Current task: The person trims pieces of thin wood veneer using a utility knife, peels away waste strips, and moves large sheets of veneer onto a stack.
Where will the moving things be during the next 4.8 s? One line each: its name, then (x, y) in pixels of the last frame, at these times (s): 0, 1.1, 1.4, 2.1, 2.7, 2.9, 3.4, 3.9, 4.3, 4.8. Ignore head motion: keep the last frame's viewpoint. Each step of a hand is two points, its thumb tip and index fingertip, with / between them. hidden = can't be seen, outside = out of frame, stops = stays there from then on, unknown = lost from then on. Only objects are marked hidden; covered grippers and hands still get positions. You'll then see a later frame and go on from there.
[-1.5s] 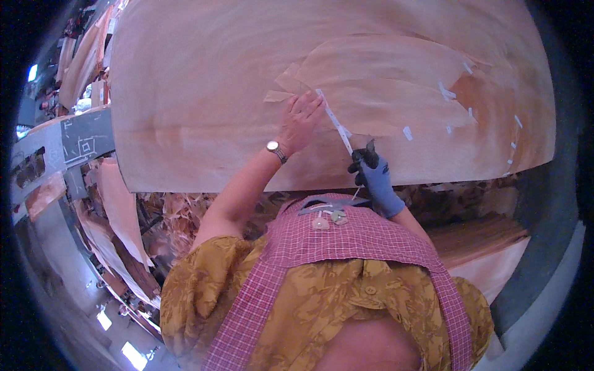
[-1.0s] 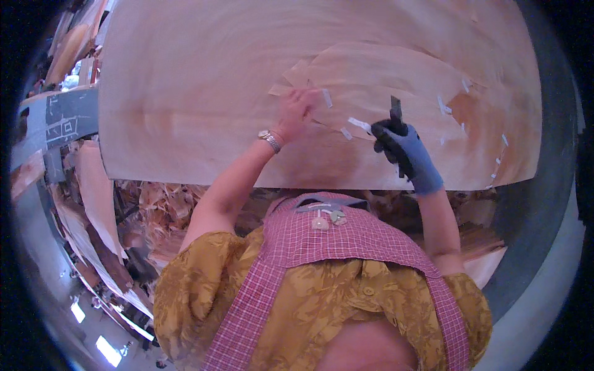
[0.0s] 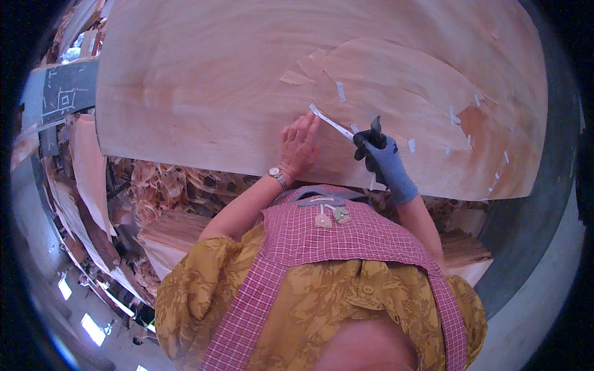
utility knife: (376, 128) (371, 103) (440, 69) (458, 90) (476, 84) (448, 85) (413, 56) (364, 47) (397, 55) (456, 66)
white tape strip: (336, 125) (393, 64) (407, 50) (456, 70) (489, 74) (472, 77) (417, 72) (401, 70) (400, 67) (415, 55)
left hand: (316, 143)/(317, 117) (333, 142)/(333, 113) (342, 131)/(344, 102) (428, 82)/(440, 68) (430, 64)/(432, 53) (431, 66)/(424, 55) (398, 80)/(382, 62) (380, 74)/(365, 47) (377, 71)/(366, 49) (399, 54)/(373, 41)
right hand: (359, 138)/(356, 139) (379, 110)/(383, 104) (423, 77)/(421, 80) (445, 86)/(440, 86) (463, 87)/(457, 89) (433, 93)/(428, 97) (416, 67)/(414, 60) (376, 53)/(375, 46) (406, 59)/(404, 55) (446, 74)/(445, 61)

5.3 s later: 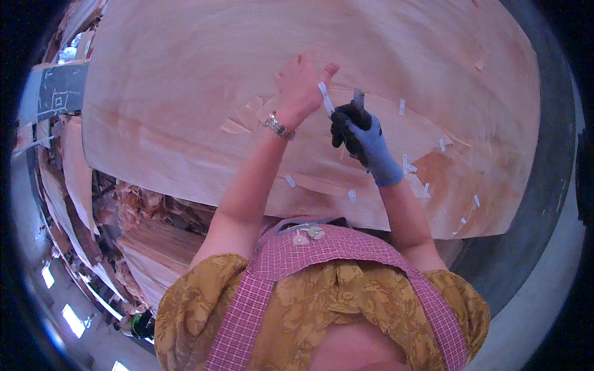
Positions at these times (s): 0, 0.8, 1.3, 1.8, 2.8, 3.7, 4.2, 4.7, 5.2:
utility knife: (358, 101) (355, 93) (374, 86) (373, 95) (384, 103) (459, 189) (456, 117) (464, 150) (463, 146)
large veneer sheet: (311, 97) (311, 97) (311, 97) (311, 97) (277, 76) (308, 47) (300, 62) (294, 75) (294, 79)
white tape strip: (327, 99) (336, 94) (361, 93) (350, 103) stops
left hand: (331, 66)/(307, 50) (318, 110)/(320, 89) (352, 118)/(363, 92) (328, 114)/(327, 87) (241, 99)/(227, 78) (223, 123)/(208, 103) (206, 90)/(186, 84) (223, 127)/(200, 117) (219, 125)/(195, 113)
right hand: (339, 115)/(334, 114) (351, 102)/(354, 100) (365, 96)/(373, 104) (358, 107)/(355, 106) (382, 107)/(384, 101) (455, 193)/(464, 187) (452, 120)/(462, 116) (457, 152)/(467, 144) (456, 148)/(465, 141)

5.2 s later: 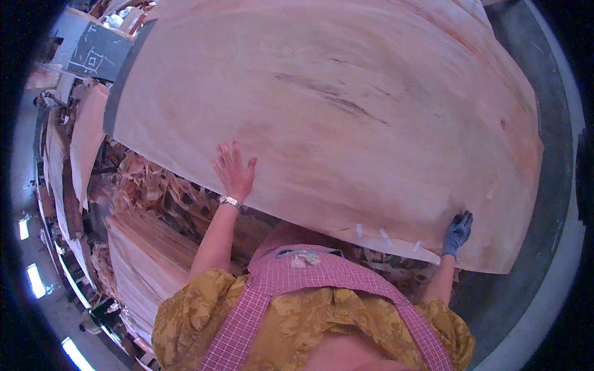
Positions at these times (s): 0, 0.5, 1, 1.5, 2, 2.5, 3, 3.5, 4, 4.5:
utility knife: (463, 215) (424, 153) (164, 159) (150, 133) (160, 135) (123, 146) (98, 173) (85, 189) (85, 199) (108, 218)
large veneer sheet: (334, 134) (296, 62) stops
left hand: (257, 159)/(236, 141) (257, 195)/(245, 181) (226, 244)/(222, 239) (218, 244)/(217, 241) (173, 224)/(175, 223) (134, 207)/(135, 206) (102, 205)/(104, 205) (98, 229)/(101, 230) (97, 225)/(100, 227) (109, 232)/(112, 235)
right hand: (457, 217)/(465, 211) (421, 157)/(425, 146) (167, 162)/(160, 156) (151, 138)/(149, 130) (163, 139)/(159, 133) (122, 148)/(125, 145) (90, 175)/(92, 174) (85, 190)/(86, 191) (85, 198)/(85, 200) (108, 220)/(109, 218)

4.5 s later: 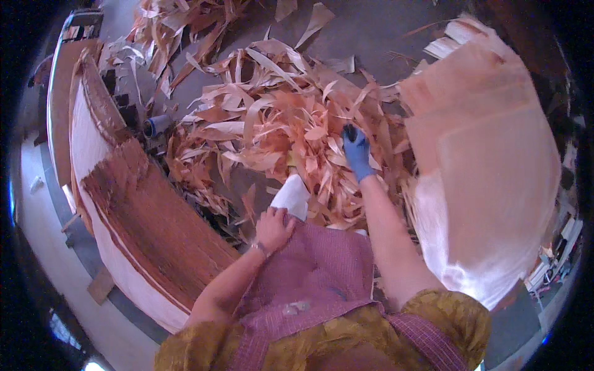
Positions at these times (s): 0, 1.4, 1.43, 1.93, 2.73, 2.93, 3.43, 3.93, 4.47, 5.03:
utility knife: (349, 131) hidden hidden (357, 339) outside outside outside outside outside (385, 367)
curved veneer strip: hidden (384, 278) (394, 282) (363, 336) outside outside outside outside outside outside
left hand: (293, 222)/(283, 211) (286, 215)/(280, 200) (286, 218)/(281, 203) (301, 239)/(308, 229) (451, 306)/(446, 302) (458, 321)/(455, 317) (471, 326)/(470, 321) (459, 351)/(461, 346) outside outside
right hand: (344, 130)/(348, 131) (381, 263)/(376, 255) (388, 278)/(384, 269) (364, 339)/(364, 335) outside/(387, 370) outside outside outside outside (390, 365)/(386, 366)

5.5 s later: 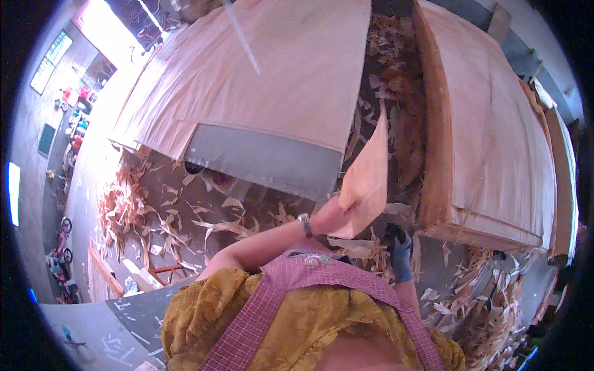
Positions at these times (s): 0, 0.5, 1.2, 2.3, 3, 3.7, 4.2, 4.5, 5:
utility knife: (399, 234) (453, 133) (420, 47) (304, 4) (299, 39) (316, 15) (297, 32) (301, 29) (329, 9)
curved veneer strip: (366, 178) (415, 88) (388, 40) (307, 24) (308, 19) (307, 26) stops
left hand: (356, 205)/(357, 200) (406, 78)/(405, 77) (361, 38)/(357, 38) (306, 35)/(310, 38) (302, 32)/(297, 33) (303, 35)/(292, 39) (302, 35)/(287, 34) (303, 36)/(287, 36) (302, 38)/(286, 41)
right hand: (391, 231)/(390, 226) (446, 137)/(449, 127) (418, 48)/(418, 47) (310, 5)/(305, 4) (304, 38)/(301, 38) (317, 12)/(316, 14) (300, 28)/(297, 30) (304, 26)/(301, 27) (330, 8)/(326, 8)

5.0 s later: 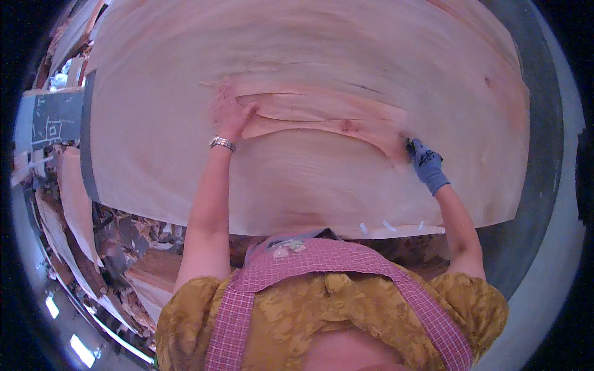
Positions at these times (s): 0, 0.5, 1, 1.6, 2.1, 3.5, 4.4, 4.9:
utility knife: (409, 145) (399, 176) (322, 107) (331, 96) (325, 59) (27, 176) (285, 156) (289, 147)
curved veneer strip: (320, 111) (315, 116) (294, 160) (190, 208) hidden hidden hidden hidden
leaf-shaped veneer patch: hidden hidden (300, 113) (292, 105) (312, 118) stops
white tape strip: hidden hidden hidden hidden hidden (27, 187) (264, 134) (272, 140)
left hand: (256, 106)/(231, 81) (252, 106)/(230, 72) (250, 103)/(251, 82) (152, 242)/(141, 235) (102, 225)/(103, 223) unknown
right hand: (411, 149)/(412, 138) (396, 184)/(399, 175) (325, 116)/(329, 112) (329, 102)/(330, 97) (289, 77)/(289, 79) (28, 180)/(26, 175) (268, 165)/(268, 161) (274, 156)/(274, 158)

